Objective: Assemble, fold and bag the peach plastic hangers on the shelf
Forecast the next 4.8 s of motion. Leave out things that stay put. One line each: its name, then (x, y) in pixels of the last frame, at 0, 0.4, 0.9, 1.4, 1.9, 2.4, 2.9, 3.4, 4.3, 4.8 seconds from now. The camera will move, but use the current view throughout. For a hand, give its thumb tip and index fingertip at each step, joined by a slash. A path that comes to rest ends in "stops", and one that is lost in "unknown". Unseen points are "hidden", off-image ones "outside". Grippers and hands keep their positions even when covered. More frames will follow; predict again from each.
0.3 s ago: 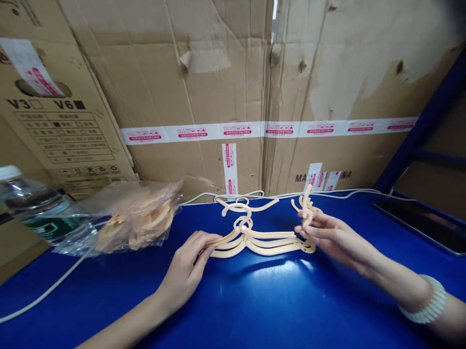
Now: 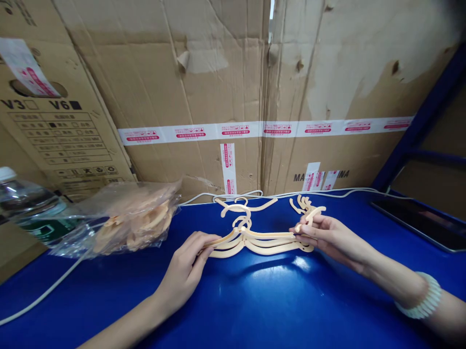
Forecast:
peach plastic hanger: (245, 232) (245, 237) (245, 239) (243, 226) (236, 221) (247, 255) (247, 254) (251, 245) stops
small peach hanger end clip: (309, 218) (307, 220) (307, 221) (316, 215) (316, 212) (314, 249) hidden hidden hidden hidden
left hand: (211, 246)/(222, 241) (211, 248)/(222, 245) (212, 250)/(223, 246) (213, 252)/(223, 246) (208, 242)/(212, 241) (213, 262)/(215, 266) (214, 267)/(220, 243) (216, 257)/(225, 239) unknown
right hand: (301, 227)/(302, 227) (300, 230)/(301, 233) (298, 240)/(304, 238) (299, 231)/(307, 233) (321, 209)/(313, 210) (319, 246)/(321, 245) (297, 259)/(290, 242) (294, 248)/(292, 237) (299, 231)/(295, 226) (297, 234)/(293, 229)

